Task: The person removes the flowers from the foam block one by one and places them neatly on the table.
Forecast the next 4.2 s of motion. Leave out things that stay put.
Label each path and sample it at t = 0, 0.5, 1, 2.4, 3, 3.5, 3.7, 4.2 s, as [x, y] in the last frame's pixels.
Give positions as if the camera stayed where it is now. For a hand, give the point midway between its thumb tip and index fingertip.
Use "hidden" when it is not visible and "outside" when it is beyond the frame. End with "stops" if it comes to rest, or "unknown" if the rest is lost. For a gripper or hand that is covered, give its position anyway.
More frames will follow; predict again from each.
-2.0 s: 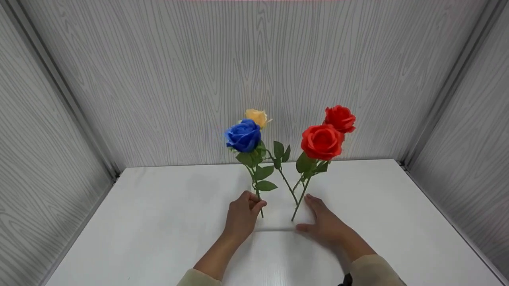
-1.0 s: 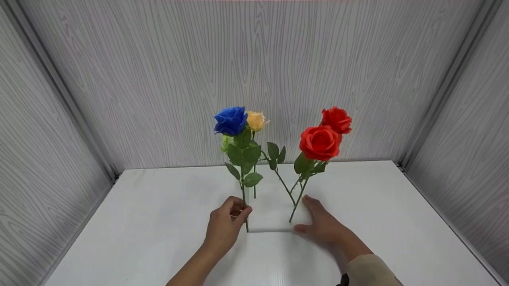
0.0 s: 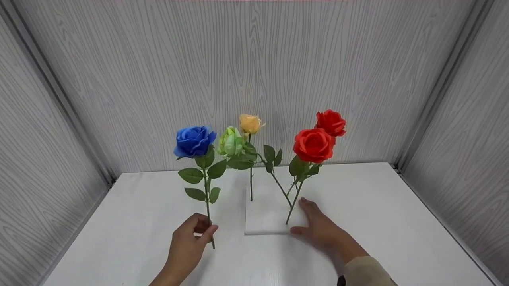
blue rose: [194, 142] [176, 145] [161, 145] [170, 168] [176, 178] stops
left hand: [212, 220] [195, 225] [175, 226] [160, 231] [160, 236] stops

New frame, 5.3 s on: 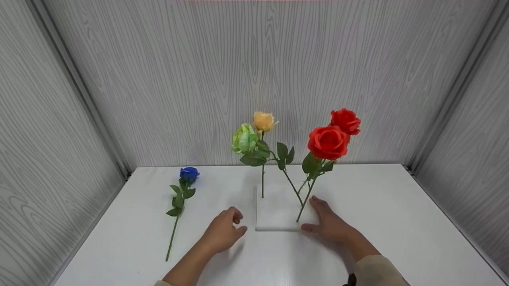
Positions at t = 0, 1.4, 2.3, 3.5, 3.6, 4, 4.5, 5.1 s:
red rose: [328, 143] [326, 142] [306, 129] [305, 124] [304, 125] [300, 126] [293, 118] [280, 118]
left hand: [242, 219] [299, 208] [297, 205] [290, 205] [288, 206] [284, 207] [282, 205] [272, 208]

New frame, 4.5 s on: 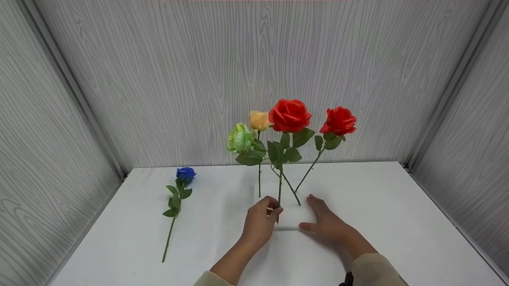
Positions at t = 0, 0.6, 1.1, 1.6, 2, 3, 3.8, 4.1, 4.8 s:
red rose: [289, 117] [276, 117] [254, 121] [234, 128] [216, 128] [182, 132] [181, 130] [187, 134] [197, 147]
left hand: [279, 204] [268, 207] [248, 211] [231, 216] [218, 218] [189, 225] [179, 229] [179, 230] [180, 235]

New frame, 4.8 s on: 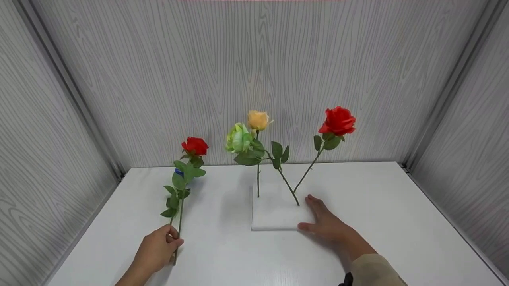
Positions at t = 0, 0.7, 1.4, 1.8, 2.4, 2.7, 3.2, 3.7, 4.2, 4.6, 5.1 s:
red rose: [195, 147] [202, 165] [203, 173] stops
left hand: [178, 236] [179, 240] [179, 244] [179, 244] [189, 234] [211, 225] [254, 212] [279, 207] [288, 198] [290, 191] [291, 189]

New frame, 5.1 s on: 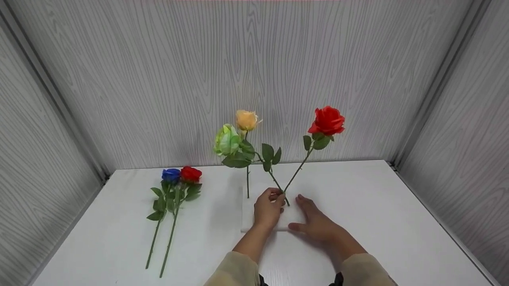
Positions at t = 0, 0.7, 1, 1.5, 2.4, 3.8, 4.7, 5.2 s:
light green rose: [227, 141] [225, 149] [204, 160] [206, 141] [211, 132] [182, 124] [173, 127] [174, 131]
left hand: [281, 189] [281, 189] [278, 188] [272, 188] [256, 197] [212, 206] [186, 218] [183, 222]

